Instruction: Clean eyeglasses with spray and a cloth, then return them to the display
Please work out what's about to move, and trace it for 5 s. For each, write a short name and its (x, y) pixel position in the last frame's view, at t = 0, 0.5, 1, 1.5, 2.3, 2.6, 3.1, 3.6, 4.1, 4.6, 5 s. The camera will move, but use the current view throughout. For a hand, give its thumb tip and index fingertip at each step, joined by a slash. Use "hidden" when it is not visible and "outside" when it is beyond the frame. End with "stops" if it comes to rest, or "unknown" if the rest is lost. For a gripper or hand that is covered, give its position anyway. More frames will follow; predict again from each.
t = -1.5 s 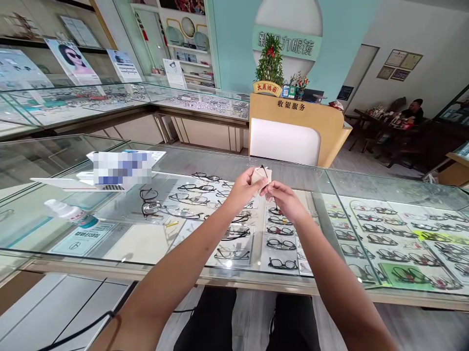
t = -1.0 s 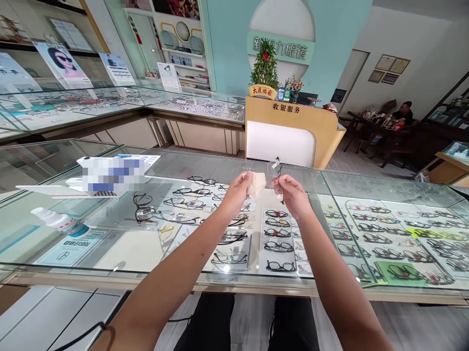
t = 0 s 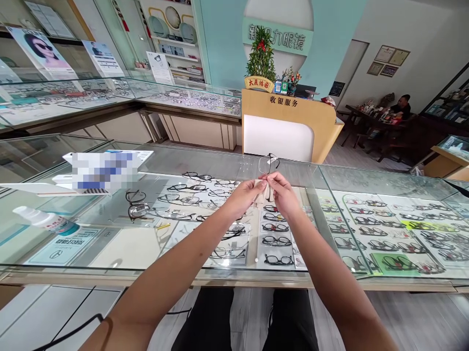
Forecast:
thin half-rim eyeglasses: (270, 174) (272, 172) (269, 173) (270, 174) (271, 172) (292, 167) (291, 165) (289, 160) (266, 176) (265, 173) (264, 134)
beige cleaning cloth: (262, 190) (263, 188) (260, 191) (260, 191) (259, 191) (268, 200) (291, 231) (283, 230) stops
left hand: (270, 180)/(261, 193) (276, 188)/(270, 190) (268, 177)/(267, 193) (269, 178)/(266, 191) (266, 175)/(269, 187) (277, 193)/(273, 198) (288, 236)/(290, 224) (271, 188)/(272, 194) (272, 190)/(265, 164) (262, 177)/(250, 160) (251, 138)/(233, 118)
right hand: (267, 176)/(267, 182) (271, 174)/(271, 180) (269, 177)/(266, 181) (267, 178)/(267, 183) (273, 174)/(273, 179) (295, 165)/(294, 170) (294, 165)/(294, 169) (291, 165)/(289, 170) (280, 181)/(279, 189) (287, 172)/(284, 167) (276, 148)/(291, 131)

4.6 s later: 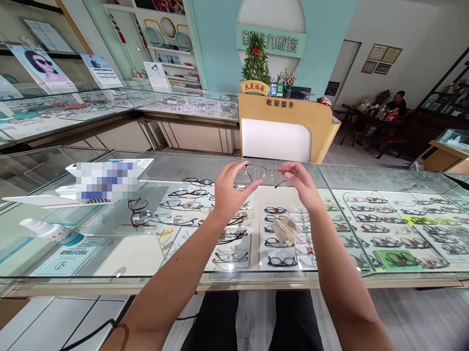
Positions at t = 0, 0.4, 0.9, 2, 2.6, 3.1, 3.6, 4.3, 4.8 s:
thin half-rim eyeglasses: (264, 175) (260, 137) (259, 113) (259, 113) (260, 115) stops
left hand: (261, 179)/(249, 162) (248, 141)/(230, 122) (244, 122)/(220, 98) (248, 122)/(214, 96) (249, 123)/(219, 100) (252, 123)/(218, 99) (251, 125)/(227, 104) stops
right hand: (285, 173)/(282, 168) (272, 150)/(286, 133) (280, 129)/(300, 110) (278, 127)/(295, 106) (276, 127)/(295, 112) (276, 127)/(294, 112) (279, 127)/(301, 106) (277, 129)/(294, 116) (279, 129)/(294, 114)

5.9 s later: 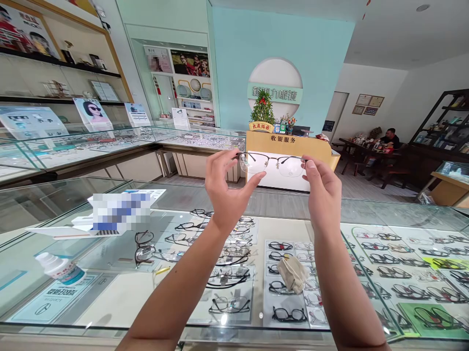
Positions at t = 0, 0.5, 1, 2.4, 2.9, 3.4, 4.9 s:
thin half-rim eyeglasses: (272, 163) (272, 164) (272, 162) (273, 181) (273, 185) (239, 201) (156, 289)
left hand: (266, 174)/(240, 150) (265, 175)/(241, 151) (263, 173)/(242, 151) (271, 191)/(266, 160) (269, 193)/(263, 159) (245, 216)/(245, 213) (161, 271)/(165, 273)
right hand: (308, 162)/(301, 158) (307, 161)/(297, 160) (306, 161)/(292, 162) (279, 183)/(278, 190) (277, 185)/(275, 190) (249, 206)/(246, 210) (302, 216)/(312, 235)

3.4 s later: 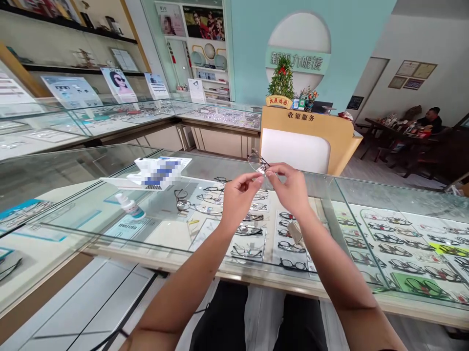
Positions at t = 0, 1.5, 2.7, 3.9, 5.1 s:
thin half-rim eyeglasses: (260, 166) (193, 228) (199, 222) stops
dark round-frame eyeglasses: (183, 206) hidden hidden (287, 179) (285, 181)
left hand: (265, 178)/(264, 177) (195, 217)/(197, 219) (206, 208)/(207, 209) (286, 179)/(282, 183) (285, 182)/(281, 185)
right hand: (268, 171)/(264, 175) (312, 188)/(319, 206) (307, 189)/(305, 206) (296, 184)/(301, 184) (288, 187)/(292, 187)

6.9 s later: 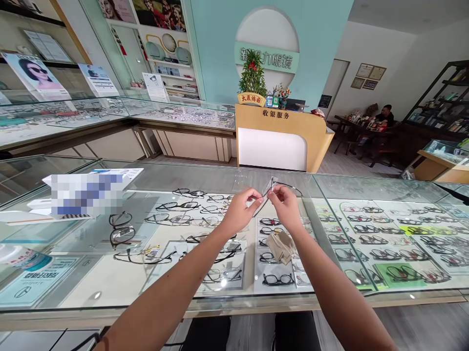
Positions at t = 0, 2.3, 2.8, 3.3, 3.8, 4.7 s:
dark round-frame eyeglasses: (267, 196) (258, 189) (271, 196) (287, 189) (295, 184) (291, 187)
small white spray bottle: (23, 257) (23, 257) (23, 257) (23, 257) outside (217, 193)
left hand: (264, 198)/(260, 203) (260, 189)/(255, 192) (272, 201)/(266, 201) (271, 201)/(271, 195) (5, 239)/outside (196, 162)/(219, 202)
right hand: (267, 191)/(269, 193) (326, 285)/(315, 293) (266, 208)/(266, 198) (279, 196)/(275, 194) (290, 191)/(285, 192) (286, 191)/(280, 193)

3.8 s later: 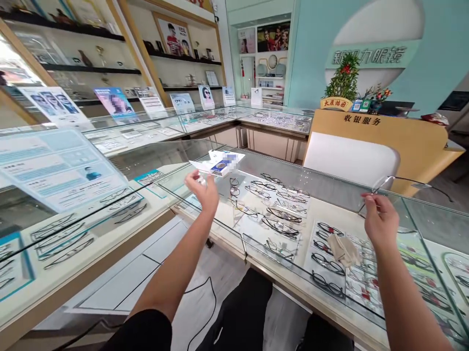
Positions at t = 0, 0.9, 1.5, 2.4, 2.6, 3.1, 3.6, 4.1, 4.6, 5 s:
dark round-frame eyeglasses: (378, 193) (373, 194) (354, 195) (363, 193) (366, 193) (379, 192) (389, 194) (387, 197) (388, 197) (390, 196)
small white spray bottle: (202, 182) (313, 176) (319, 186) (333, 201) (337, 206) (305, 176) (260, 176) (230, 176) (208, 176) (216, 178)
left hand: (214, 171)/(206, 174) (304, 151)/(306, 184) (315, 166)/(312, 194) (342, 189)/(327, 210) (347, 196)/(330, 216) (307, 167)/(302, 182) unknown
right hand: (370, 198)/(361, 199) (366, 195)/(355, 197) (352, 197)/(342, 203) (364, 195)/(353, 199) (367, 193)/(356, 197) (379, 192)/(369, 195) (387, 193)/(378, 196) stops

